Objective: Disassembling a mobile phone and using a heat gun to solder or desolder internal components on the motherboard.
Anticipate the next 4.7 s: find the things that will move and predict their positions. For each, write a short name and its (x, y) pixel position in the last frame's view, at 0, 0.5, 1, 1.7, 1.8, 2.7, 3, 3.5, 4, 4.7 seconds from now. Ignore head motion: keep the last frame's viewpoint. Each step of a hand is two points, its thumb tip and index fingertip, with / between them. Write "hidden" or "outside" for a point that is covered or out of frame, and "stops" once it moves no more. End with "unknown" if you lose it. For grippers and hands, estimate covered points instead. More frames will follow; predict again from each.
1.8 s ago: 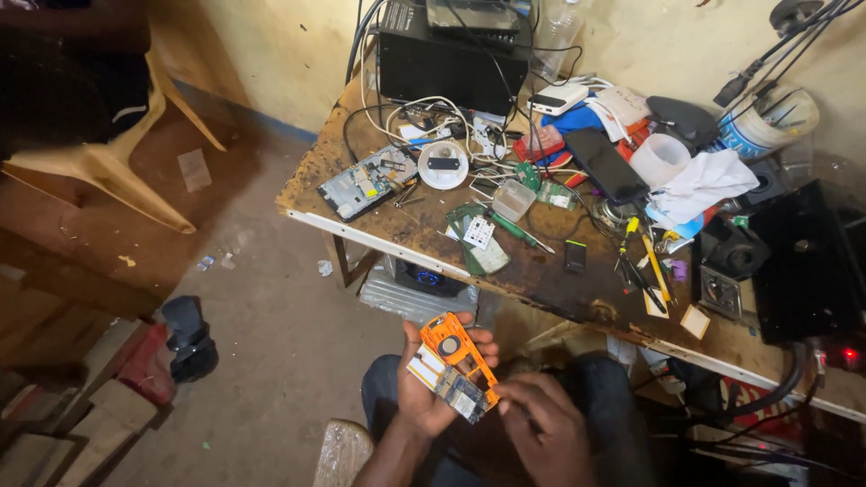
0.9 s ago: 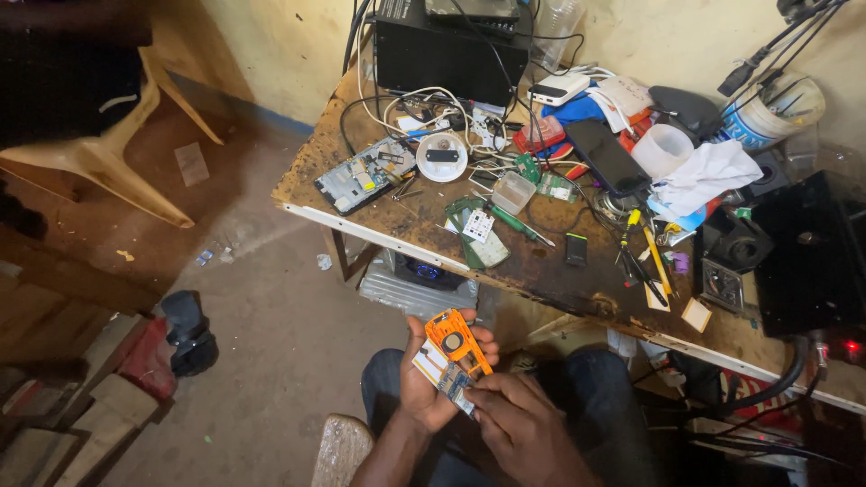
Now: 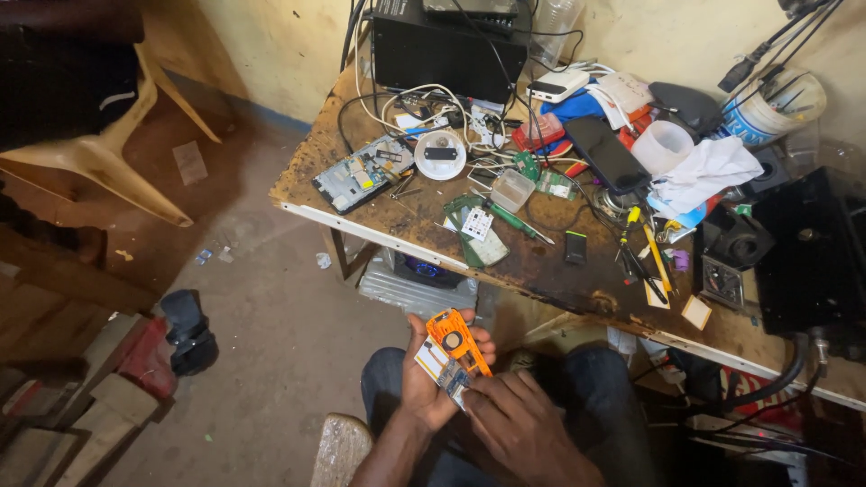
metal pry tool: (536, 231) (536, 231) (536, 231) (503, 212) (500, 212) (526, 232) (541, 257) (545, 263) (544, 318) (541, 431)
green-handled screwdriver: (511, 219) (511, 219) (511, 219) (497, 213) (497, 214) (489, 210) stops
left hand: (411, 316)/(473, 315) (407, 316)/(466, 310) (412, 318)/(470, 306) (412, 318)/(470, 305) (412, 318)/(469, 307) (408, 318)/(465, 305) (409, 318)/(467, 305) (408, 317)/(467, 306) (401, 317)/(461, 301) (395, 320)/(451, 298)
right hand: (470, 402)/(464, 394) (520, 355)/(514, 341) (564, 258)/(556, 264) (516, 226)/(514, 233) (519, 230)/(510, 224) (537, 246)/(535, 225) (543, 274)/(548, 247) (548, 287)/(550, 245) (575, 285)/(577, 276) (496, 415)/(499, 414)

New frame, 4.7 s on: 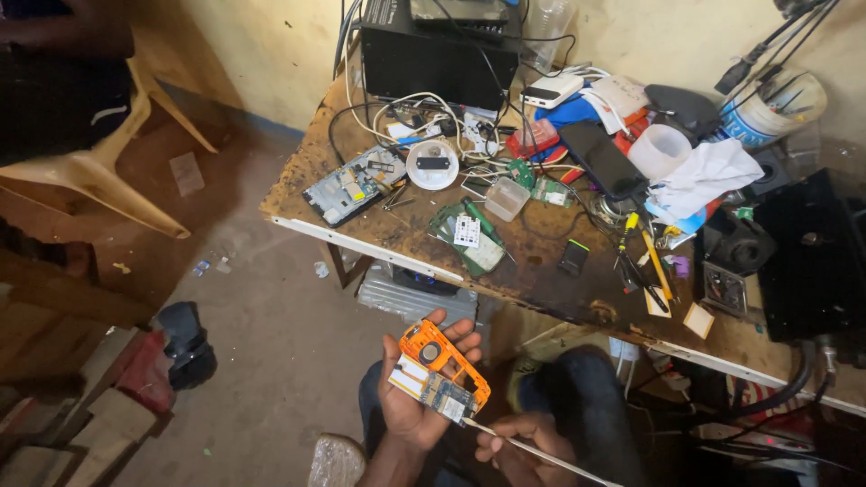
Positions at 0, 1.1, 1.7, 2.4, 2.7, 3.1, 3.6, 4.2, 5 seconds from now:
metal pry tool: (539, 452) (524, 424) (534, 420) (462, 440) (459, 443) (494, 447) (542, 453) (512, 462) (521, 440)
small square metal shield: (452, 409) (448, 407) (449, 409) (451, 409) (452, 409) (453, 408) (451, 408) (448, 406) (436, 417)
left hand: (386, 338)/(444, 313) (396, 340)/(445, 320) (398, 339)/(444, 320) (404, 337)/(447, 321) (406, 338)/(449, 322) (403, 338)/(449, 323) (400, 338)/(447, 320) (398, 338)/(446, 319) (384, 338)/(448, 322)
right hand: (492, 435)/(496, 433) (493, 426)/(489, 418) (512, 414)/(505, 419) (455, 425)/(458, 409) (455, 422)/(457, 411) (485, 413)/(474, 410) (515, 453)/(491, 432) (496, 462)/(479, 444) (505, 440)/(481, 425)

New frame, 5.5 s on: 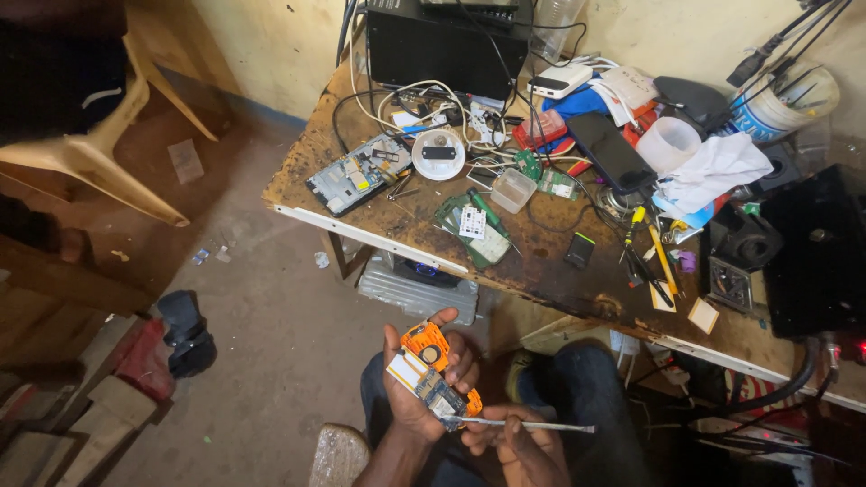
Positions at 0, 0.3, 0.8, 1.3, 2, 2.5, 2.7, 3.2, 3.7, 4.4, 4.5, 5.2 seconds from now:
metal pry tool: (521, 423) (531, 420) (457, 430) (448, 436) (448, 432) (446, 423) (447, 428) (436, 431) (435, 424) (445, 436) (440, 436) (433, 412)
left hand: (391, 327)/(455, 314) (390, 328)/(456, 316) (393, 330)/(455, 316) (392, 329)/(452, 316) (393, 329)/(454, 318) (395, 328)/(454, 319) (394, 328)/(450, 320) (395, 326)/(453, 320) (401, 323)/(458, 323) (404, 324)/(461, 324) (405, 325)/(461, 324) (413, 321)/(468, 331)
right hand: (512, 420)/(486, 412) (523, 420)/(496, 406) (446, 435)/(455, 417) (463, 424)/(455, 417) (458, 422)/(449, 414) (462, 416)/(451, 409) (459, 420)/(447, 408) (456, 421)/(453, 414) (454, 417)/(453, 408) (457, 419)/(448, 417) (460, 417)/(448, 415) (460, 412)/(453, 407)

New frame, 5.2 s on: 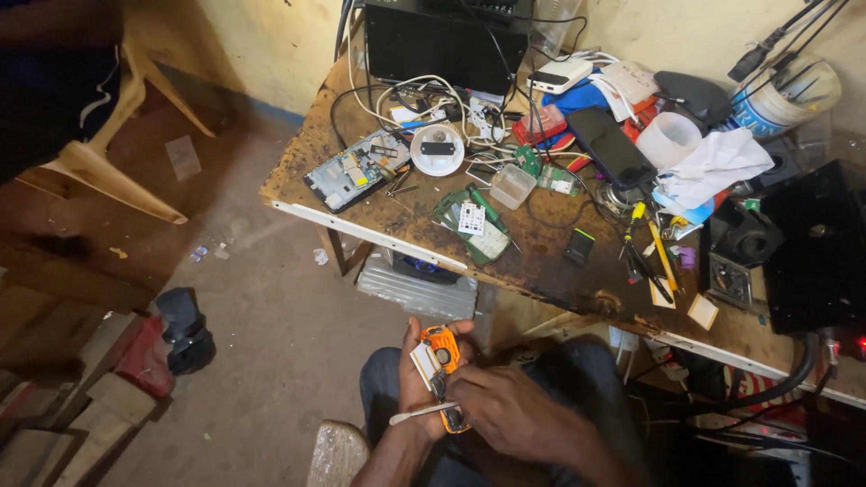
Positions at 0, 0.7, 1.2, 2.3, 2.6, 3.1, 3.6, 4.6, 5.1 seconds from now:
orange phone housing: (445, 358) (447, 358) (446, 359) (448, 358) (455, 374) (451, 369) (451, 366) (551, 315) (579, 257)
phone motherboard with screen: (437, 384) (439, 385) (439, 386) (440, 386) (441, 387) (439, 383) (437, 383) (557, 346) (582, 288)
metal pry tool: (433, 409) (435, 406) (434, 401) (437, 393) (432, 315) (424, 216) (451, 220) hidden hidden
small square metal shield: hidden hidden hidden hidden (452, 357) (431, 234) (432, 227) stops
left hand: (413, 318)/(468, 327) (417, 318)/(471, 329) (418, 319)/(471, 329) (419, 319)/(474, 330) (417, 318)/(472, 325) (413, 318)/(469, 324) (408, 317)/(466, 322) (521, 293)/(550, 296) (547, 248)/(560, 245)
right hand: (461, 409)/(453, 404) (459, 408)/(463, 407) (459, 409)/(465, 408) (466, 404)/(475, 404) (466, 353)/(468, 364) (438, 235)/(445, 237) (461, 242)/(465, 254) (564, 370)/(562, 335) (601, 308)/(596, 272)

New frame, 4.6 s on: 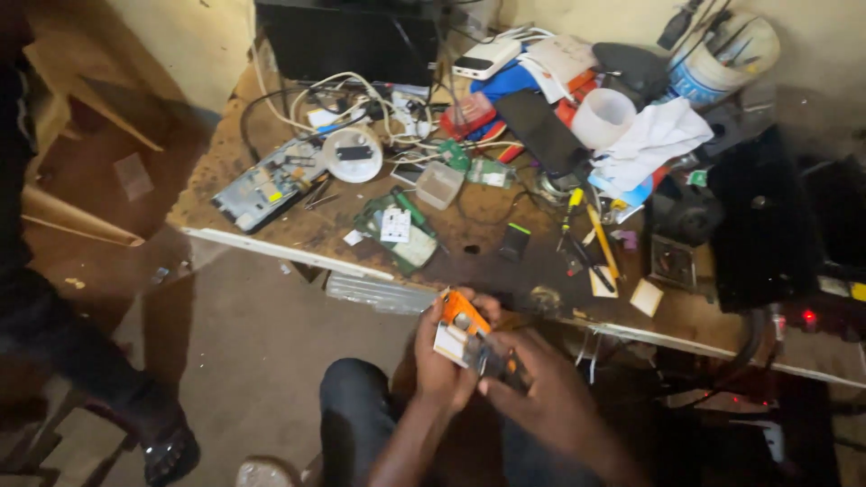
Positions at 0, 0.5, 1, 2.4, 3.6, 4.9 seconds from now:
orange phone housing: (471, 322) (508, 253) (529, 244) (518, 235) (511, 230) (513, 216)
phone motherboard with screen: (476, 356) (514, 285) (516, 274) (512, 270) (506, 269) (504, 252)
left hand: (438, 302)/(469, 302) (477, 246)/(492, 241) (473, 252)/(471, 242) (481, 245)/(492, 215) (476, 230)/(476, 217) (477, 214)/(481, 205)
right hand: (482, 382)/(482, 343) (530, 306)/(526, 268) (526, 299)/(532, 267) (532, 298)/(534, 264) (540, 267)/(533, 244) (538, 266)/(537, 246)

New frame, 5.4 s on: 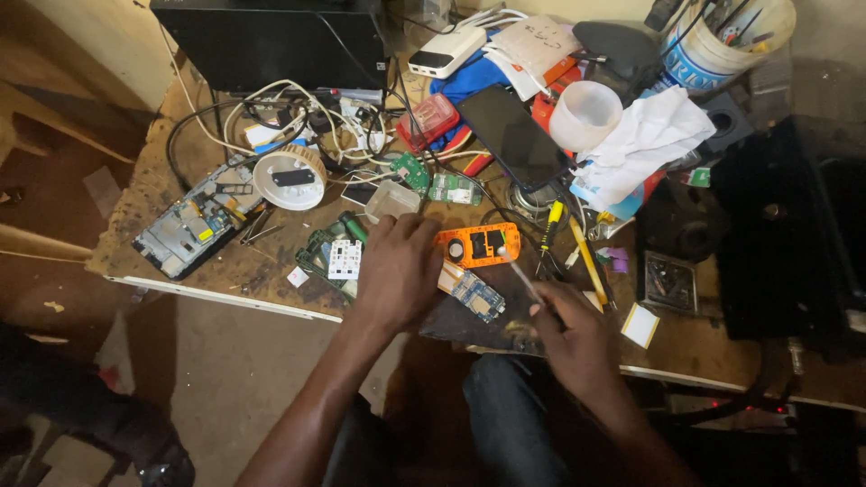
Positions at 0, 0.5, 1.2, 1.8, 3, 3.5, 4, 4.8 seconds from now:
metal pry tool: (528, 284) (516, 284) (479, 294) (515, 287) (511, 292) (571, 349) (605, 385) (600, 428)
small clear plastic box: (392, 202) (392, 202) (392, 202) (392, 202) (392, 202) (392, 202) (392, 202) (410, 242)
left hand: (439, 249)/(441, 234) (434, 259)/(438, 247) (427, 237)/(431, 236) (434, 238)/(441, 227) (483, 352)/(482, 322) unknown
right hand: (531, 311)/(524, 288) (506, 312)/(509, 289) (485, 312)/(475, 286) (513, 301)/(505, 278) (508, 311)/(505, 284) (574, 327)/(563, 311) (610, 392)/(601, 374) (611, 444)/(610, 418)

